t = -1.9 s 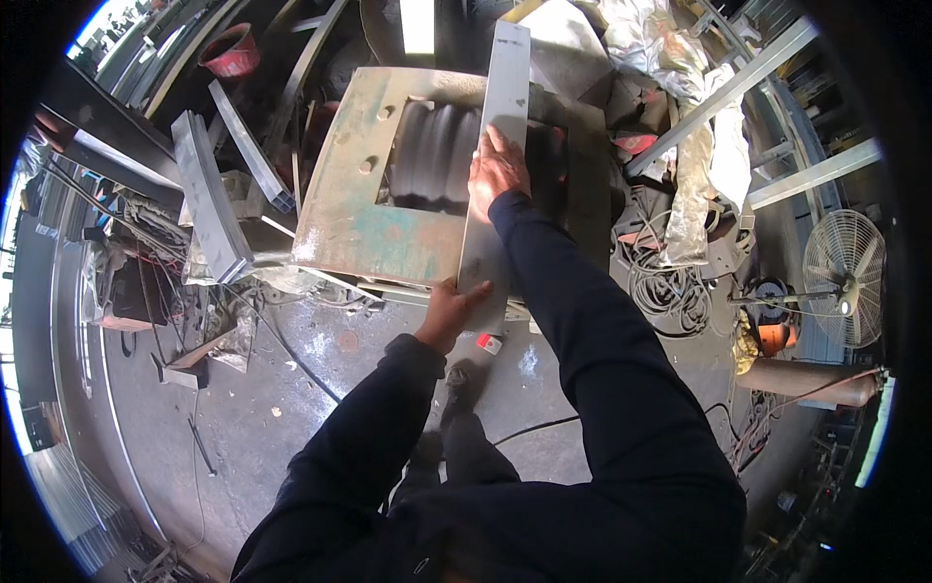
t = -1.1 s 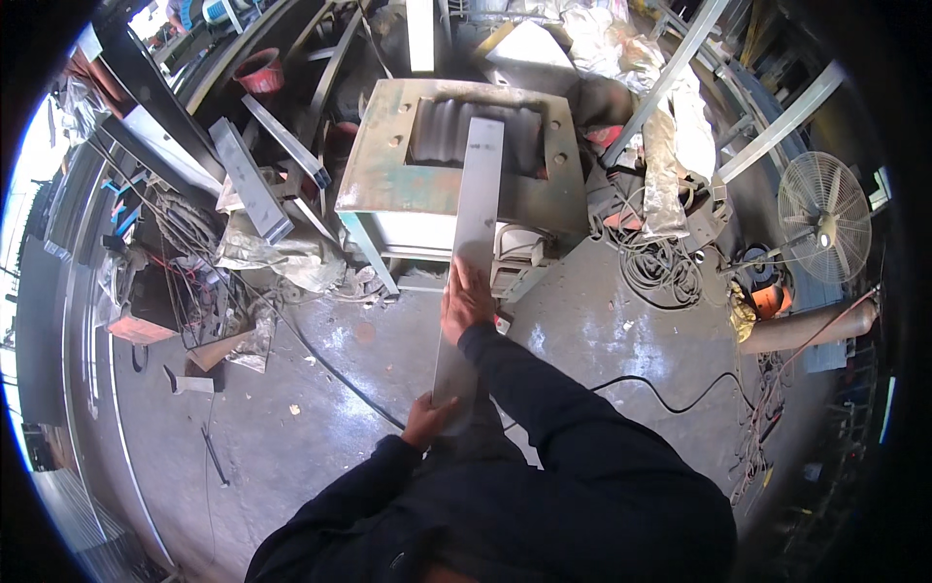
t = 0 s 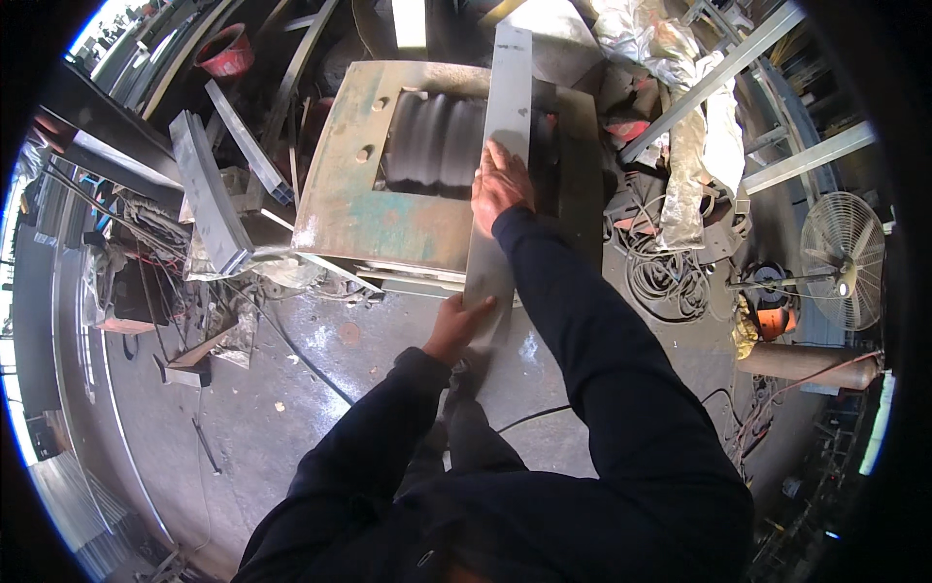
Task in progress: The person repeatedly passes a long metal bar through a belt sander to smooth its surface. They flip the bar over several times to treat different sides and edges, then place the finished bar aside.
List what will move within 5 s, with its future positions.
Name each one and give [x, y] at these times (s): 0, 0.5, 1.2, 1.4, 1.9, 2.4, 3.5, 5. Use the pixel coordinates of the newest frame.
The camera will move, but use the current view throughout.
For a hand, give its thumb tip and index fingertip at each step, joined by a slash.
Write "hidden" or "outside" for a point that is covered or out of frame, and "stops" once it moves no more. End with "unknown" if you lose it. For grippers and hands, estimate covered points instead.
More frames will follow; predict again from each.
long flat metal bar: [501, 178] [466, 295] [444, 367] [447, 364] [468, 278] [494, 191] [478, 254] [451, 350]
left hand: [492, 298]/[493, 298] [443, 420]/[445, 413] [389, 495]/[373, 485] [406, 498]/[369, 460] [425, 396]/[448, 413] [460, 297]/[480, 315] [440, 370]/[458, 383] [415, 456]/[419, 456]
right hand: [480, 171]/[489, 147] [437, 313]/[452, 279] [417, 375]/[434, 373] [431, 372]/[443, 371] [460, 286]/[478, 281] [487, 180]/[507, 176] [468, 262]/[498, 243] [440, 356]/[458, 346]

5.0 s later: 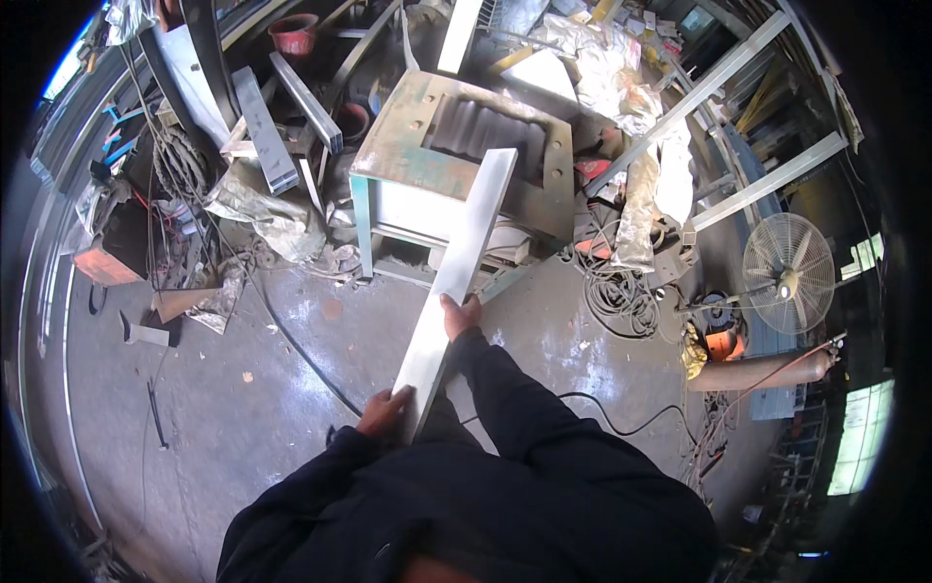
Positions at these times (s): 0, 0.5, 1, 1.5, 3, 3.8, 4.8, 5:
long flat metal bar: [451, 289] [460, 238] [486, 173] [494, 148] [487, 158] [471, 202] [386, 291] [390, 288]
left hand: [407, 390]/[407, 399] [427, 389]/[423, 374] [473, 291]/[458, 283] [479, 254]/[468, 263] [468, 274]/[453, 280] [445, 336]/[428, 331] [267, 440]/[248, 420] [259, 436]/[236, 417]
right hand: [442, 294]/[455, 293] [453, 255]/[458, 267] [469, 198]/[491, 186] [480, 168]/[498, 163] [469, 189]/[483, 184] [447, 238]/[470, 227] [461, 236]/[457, 236] [496, 216]/[490, 213]

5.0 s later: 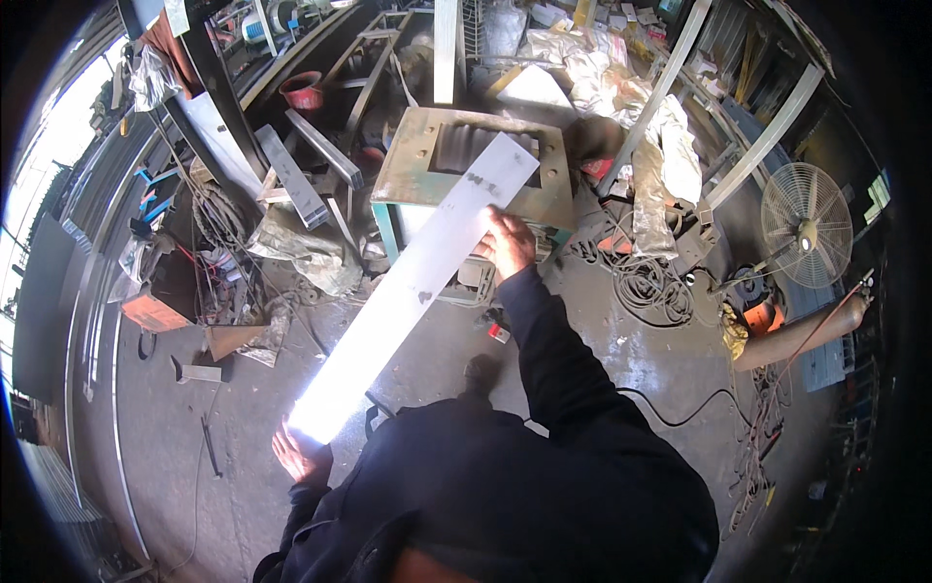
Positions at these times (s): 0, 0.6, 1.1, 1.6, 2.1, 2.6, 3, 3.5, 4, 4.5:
long flat metal bar: [411, 284] [429, 265] [426, 275] [428, 269] [424, 251] [424, 255] [439, 286] [447, 276] [460, 261] [478, 216]
left hand: [306, 433]/[285, 415] [322, 422]/[296, 397] [327, 429]/[300, 402] [371, 443]/[366, 420] [380, 434]/[370, 401] [347, 365]/[326, 324] [339, 349]/[306, 329] [383, 379]/[362, 391] [431, 345]/[410, 364] [465, 287]/[446, 312]
right hand: [489, 210]/[486, 211] [516, 190]/[511, 184] [500, 205]/[501, 193] [451, 232]/[454, 194] [412, 292]/[419, 253] [438, 284]/[444, 223] [454, 297]/[422, 268] [432, 316]/[410, 280] [429, 276]/[444, 242] [456, 226]/[468, 199]

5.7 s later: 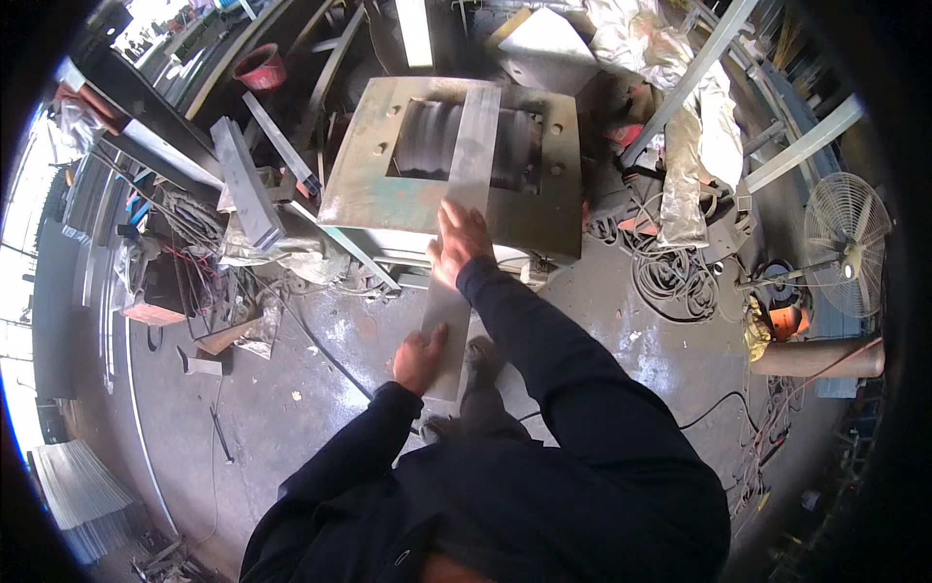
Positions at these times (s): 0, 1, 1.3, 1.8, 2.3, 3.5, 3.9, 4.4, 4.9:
long flat metal bar: [460, 233] [471, 201] [461, 264] [451, 280] [474, 169] [443, 333] [449, 330] [449, 309] [457, 275]
left hand: [444, 326]/[426, 345] [458, 287]/[441, 309] [442, 366]/[427, 378] [429, 383]/[416, 393] [460, 239]/[440, 263] [415, 431]/[401, 435] [414, 460]/[396, 443] [423, 425]/[422, 427] [439, 384]/[430, 389]
right hand: [433, 242]/[444, 206] [456, 197]/[460, 173] [442, 277]/[445, 247] [431, 294]/[436, 264] [460, 156]/[464, 136] [414, 351]/[432, 320] [431, 344]/[446, 341] [449, 310]/[452, 307] [430, 296]/[447, 264]

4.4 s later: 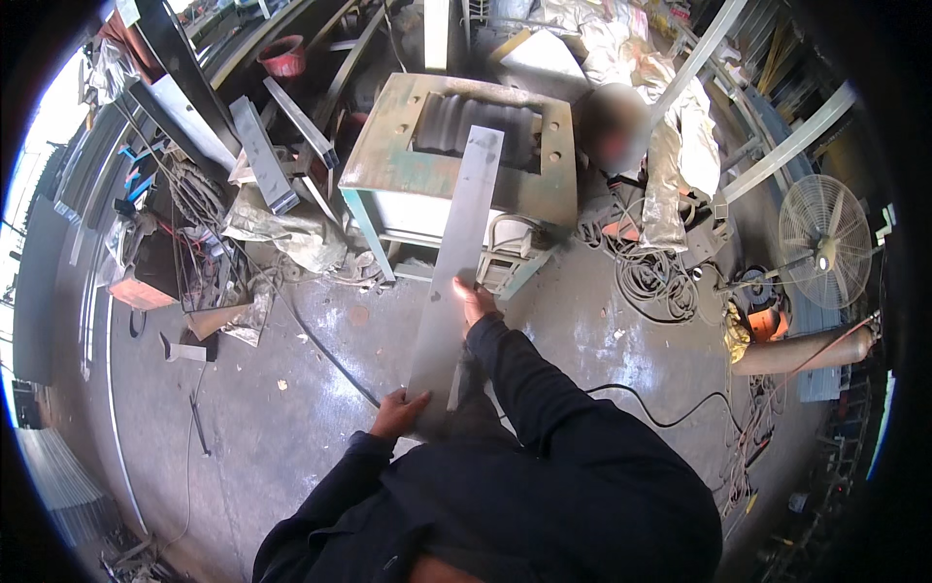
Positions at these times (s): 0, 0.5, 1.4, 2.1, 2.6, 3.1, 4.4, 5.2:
long flat metal bar: [454, 277] [464, 244] [485, 159] [457, 269] [476, 185] [485, 154] [434, 298] [477, 194]
left hand: [424, 392]/[420, 400] [442, 349]/[431, 359] [471, 237]/[461, 254] [432, 380]/[427, 388] [456, 279]/[449, 294] [470, 225]/[465, 241] [390, 385]/[407, 408] [455, 281]/[466, 308]
right hand: [456, 276]/[456, 277] [439, 260]/[456, 232] [470, 161]/[478, 142] [437, 293]/[446, 267] [460, 192]/[468, 171] [471, 151]/[479, 135] [422, 302]/[442, 298] [466, 199]/[485, 188]

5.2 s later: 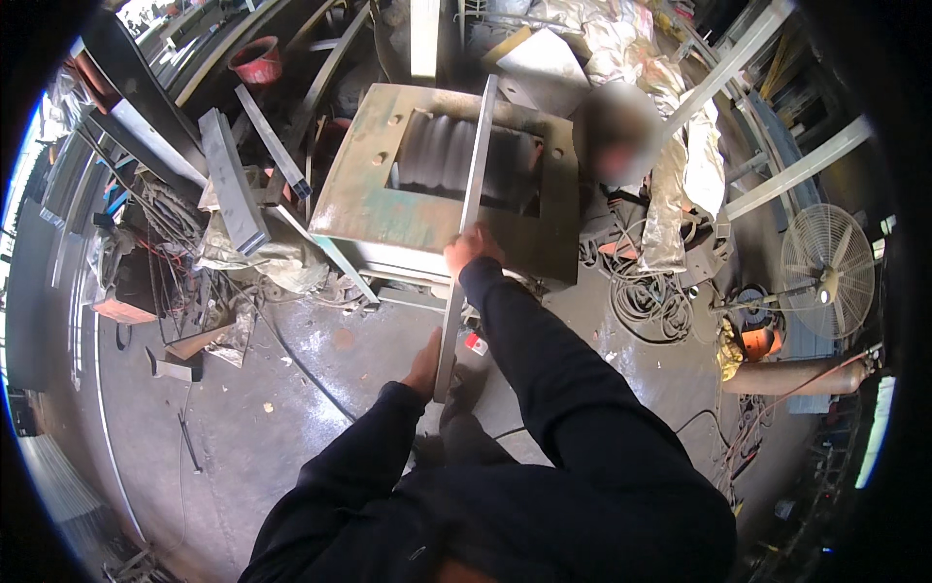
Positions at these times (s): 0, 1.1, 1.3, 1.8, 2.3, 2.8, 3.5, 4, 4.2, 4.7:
long flat metal bar: [466, 233] [469, 314] [464, 331] [431, 346] [450, 307] [481, 196] [484, 221] [480, 258] [476, 276] [451, 325]
left hand: [441, 330]/[452, 358] [432, 402]/[451, 417] [423, 419]/[438, 432] [388, 477]/[377, 471] [436, 462]/[424, 436] [476, 335]/[465, 323] [476, 366]/[463, 351] [468, 408]/[455, 387] [465, 425]/[449, 395] [422, 463]/[401, 441]
right hand: [454, 240]/[476, 224] [458, 318]/[482, 308] [452, 338]/[475, 328] [410, 358]/[416, 360] [425, 326]/[441, 325] [468, 207]/[487, 206] [473, 235]/[493, 236] [468, 278]/[491, 275] [464, 298]/[486, 293] [434, 343]/[452, 338]

